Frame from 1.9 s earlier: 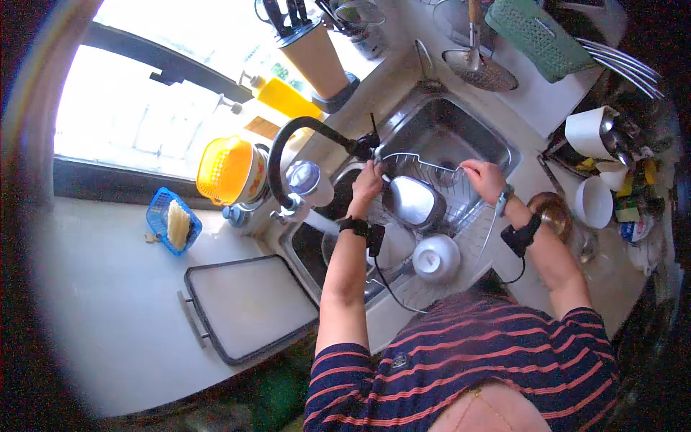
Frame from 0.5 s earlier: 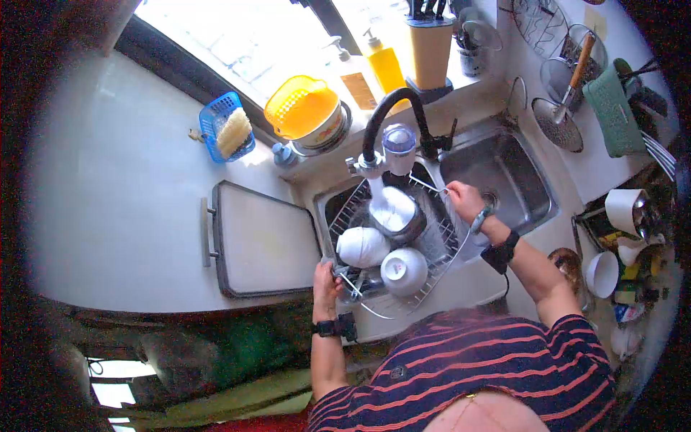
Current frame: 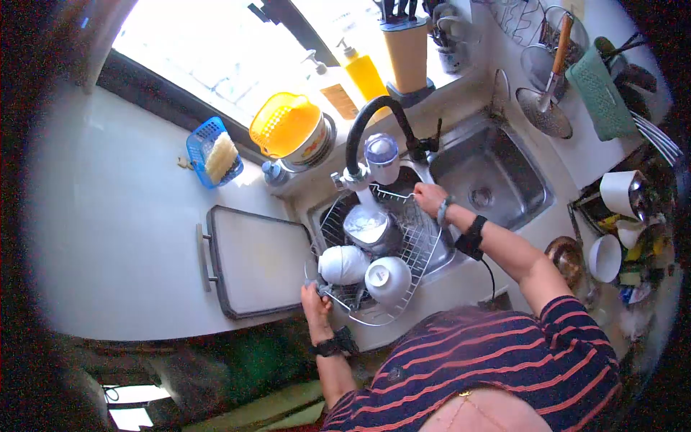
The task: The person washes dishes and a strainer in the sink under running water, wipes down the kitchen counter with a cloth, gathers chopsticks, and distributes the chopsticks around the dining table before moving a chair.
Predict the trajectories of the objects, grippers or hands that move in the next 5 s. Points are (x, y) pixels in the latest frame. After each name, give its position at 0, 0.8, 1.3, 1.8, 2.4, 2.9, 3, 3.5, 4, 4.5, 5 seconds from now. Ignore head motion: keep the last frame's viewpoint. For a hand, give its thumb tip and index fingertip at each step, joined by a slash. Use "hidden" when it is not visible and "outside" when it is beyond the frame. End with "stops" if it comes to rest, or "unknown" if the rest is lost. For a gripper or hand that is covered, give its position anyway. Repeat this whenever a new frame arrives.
wire dish rack: (374, 255) (423, 234) (485, 195) (484, 185) stops
square steel container: (371, 228) (428, 206) (497, 176) (494, 167) stops
stacked white bowls: (343, 265) (389, 239) (456, 192) (458, 182) stops
white footed bowl: (388, 279) (431, 269) (488, 229) (486, 214) stops
steel wool scrubber: (322, 289) (384, 230) (422, 191) (431, 178) (437, 183) hidden hidden hidden (377, 228) (385, 222) (381, 228)
steel ladle: (592, 295) (592, 295) (592, 295) (592, 295) (592, 295) (592, 295) (592, 295) (592, 295) (592, 295) (592, 288) (600, 269)
left hand: (313, 279)/(315, 281) (356, 244)/(358, 247) (430, 193)/(430, 194) (435, 180)/(434, 177) (432, 187)/(432, 185) (368, 210)/(366, 202) (366, 208)/(364, 200) (381, 215)/(379, 214) (373, 212)/(376, 209) (393, 226)/(389, 214) (387, 233)/(384, 220)
right hand: (416, 190)/(416, 190) (487, 193)/(488, 196) (551, 177)/(549, 174) (536, 169)/(542, 170) (537, 161)/(542, 163) (480, 253)/(481, 242) (476, 257)/(477, 245) (478, 250)/(477, 241) (534, 253)/(533, 244) (590, 292)/(598, 282) (606, 281)/(612, 274)

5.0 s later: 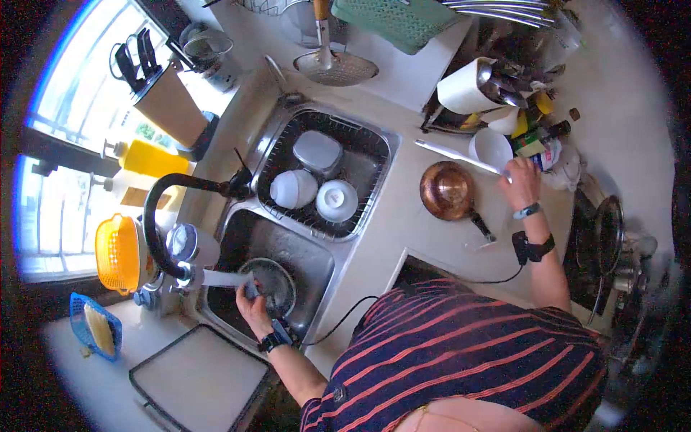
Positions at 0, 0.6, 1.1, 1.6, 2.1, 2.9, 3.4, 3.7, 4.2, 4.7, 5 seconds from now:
steel wool scrubber: (252, 289) (254, 291) (254, 290) (237, 285) (249, 279) hidden hidden hidden hidden hidden hidden
steel ladle: (491, 171) (429, 129) (391, 114) (397, 146) stops
small copper pan: (448, 191) (448, 191) (448, 191) (448, 191) (446, 189) (404, 182) (371, 167) stops
left hand: (259, 290)/(249, 279) (255, 291)/(248, 281) (260, 289)/(248, 281) (233, 279)/(231, 270) (237, 269)/(239, 266) (340, 203)/(328, 183) (337, 206)/(330, 188) (335, 210)/(325, 192) (337, 208)/(328, 188) (328, 206)/(318, 189) (324, 204)/(317, 187)
right hand: (506, 177)/(509, 167) (409, 141)/(406, 137) (372, 134)/(373, 131) (424, 173)/(423, 168) (476, 220)/(479, 207) (447, 207)/(447, 189) (412, 181)/(405, 165) (392, 171)/(386, 165) (381, 157)/(382, 156) (378, 147)/(377, 145) (387, 147)/(380, 141)

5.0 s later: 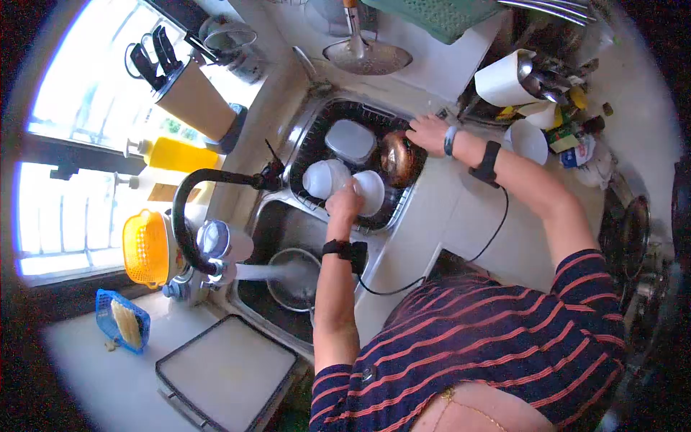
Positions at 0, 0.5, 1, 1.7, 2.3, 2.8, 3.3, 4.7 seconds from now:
small copper pan: (401, 159) (398, 158) (400, 172) (400, 181) stops
clear plastic measuring jug: hidden hidden hidden (480, 173) (496, 182) (362, 147) (335, 127) (335, 127)
left hand: (358, 195)/(351, 178) (353, 195)/(350, 177) (351, 196)/(347, 179) (359, 193)/(353, 177) (357, 193)/(352, 179) (358, 203)/(350, 186) (312, 231)/(303, 223) (217, 301)/(217, 299)
right hand: (422, 138)/(415, 132) (429, 139)/(414, 131) (424, 143)/(418, 141) (455, 137)/(462, 123) (488, 159)/(496, 152) (403, 113)/(401, 122) (377, 133)/(367, 142) (349, 189)/(342, 186)

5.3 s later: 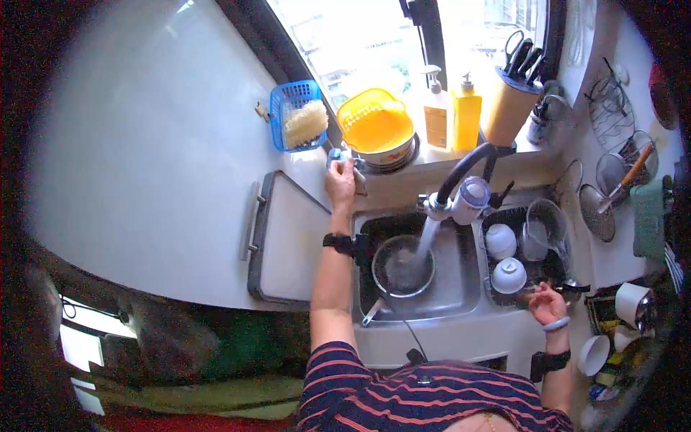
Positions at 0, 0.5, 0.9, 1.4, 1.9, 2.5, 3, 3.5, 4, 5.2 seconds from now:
steel wool scrubber: (343, 158) (299, 102) hidden hidden hidden hidden hidden hidden hidden hidden
steel spatula: (378, 305) (378, 305) (390, 303) (410, 300) (412, 296) (415, 289) (410, 299) (405, 295) (421, 255) (454, 244)
left hand: (351, 160)/(345, 163) (307, 101)/(284, 80) (383, 297)/(375, 293) (413, 305)/(411, 311) (402, 332)/(407, 330) (407, 330)/(411, 326) (399, 332)/(405, 329) (394, 331)/(399, 327) (407, 292)/(410, 294) (399, 264)/(398, 262)
right hand: (543, 289)/(543, 281) (538, 283)/(537, 275) (497, 297)/(494, 292) (417, 298)/(410, 302) (411, 276)/(407, 281) (425, 257)/(423, 265) (414, 285)/(408, 274) (409, 273)/(406, 258) (430, 251)/(432, 246) (475, 237)/(472, 238)

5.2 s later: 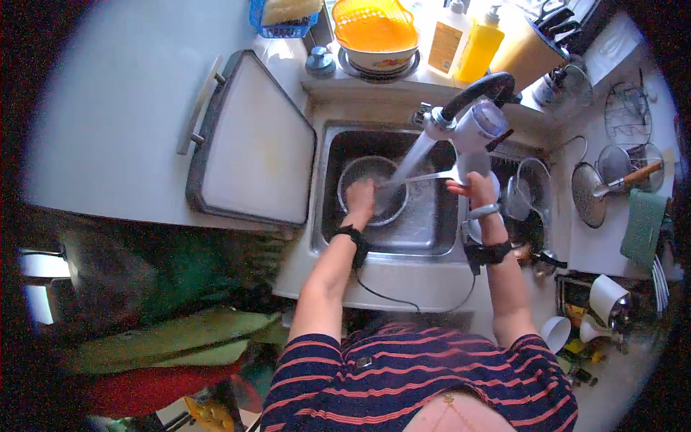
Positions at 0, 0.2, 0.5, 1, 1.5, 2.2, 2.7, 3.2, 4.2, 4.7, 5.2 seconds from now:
steel spatula: (437, 176) (419, 181) (403, 166) (409, 168) (420, 167) (565, 243) (560, 258) stops
left hand: (371, 186)/(370, 184) (389, 186)/(393, 180) (391, 181)/(394, 178) (396, 188)/(388, 198) (409, 162)/(410, 158) (385, 207)/(380, 207) (396, 213)/(390, 211) (412, 179)/(411, 175) (374, 202)/(375, 204) (371, 215)/(373, 216) (359, 206)/(359, 205)
right hand: (468, 173)/(462, 173) (436, 173)/(439, 164) (401, 194)/(415, 164) (425, 152)/(429, 144) (427, 152)/(422, 152) (593, 268)/(591, 259) (578, 259)/(578, 259) (575, 259)/(587, 256) (543, 189)/(546, 179) (556, 167)/(560, 156) (560, 183)/(560, 177)

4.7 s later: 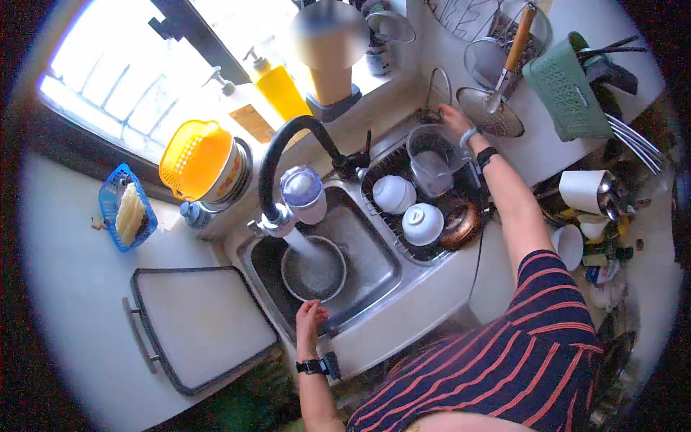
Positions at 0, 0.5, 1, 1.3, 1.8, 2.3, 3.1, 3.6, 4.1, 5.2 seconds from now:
round steel basin: (314, 269) (314, 269) (312, 263) (313, 269) (326, 292) (286, 349) (306, 288) (255, 355) stops
left hand: (315, 300)/(319, 299) (306, 296)/(308, 293) (315, 288)/(316, 284) (301, 281)/(305, 280) (299, 295)/(298, 288) (273, 330)/(275, 330) (307, 283)/(306, 277) (288, 245)/(293, 239) (292, 250)/(301, 242) (283, 214)/(293, 205)
right hand: (441, 114)/(437, 100) (454, 127)/(452, 119) (471, 210)/(462, 194) (438, 244)/(428, 232) (389, 294)/(397, 280) (330, 344)/(327, 340) (361, 297)/(371, 288) (284, 212)/(267, 218) (314, 201)/(290, 205) (306, 201)/(285, 204)

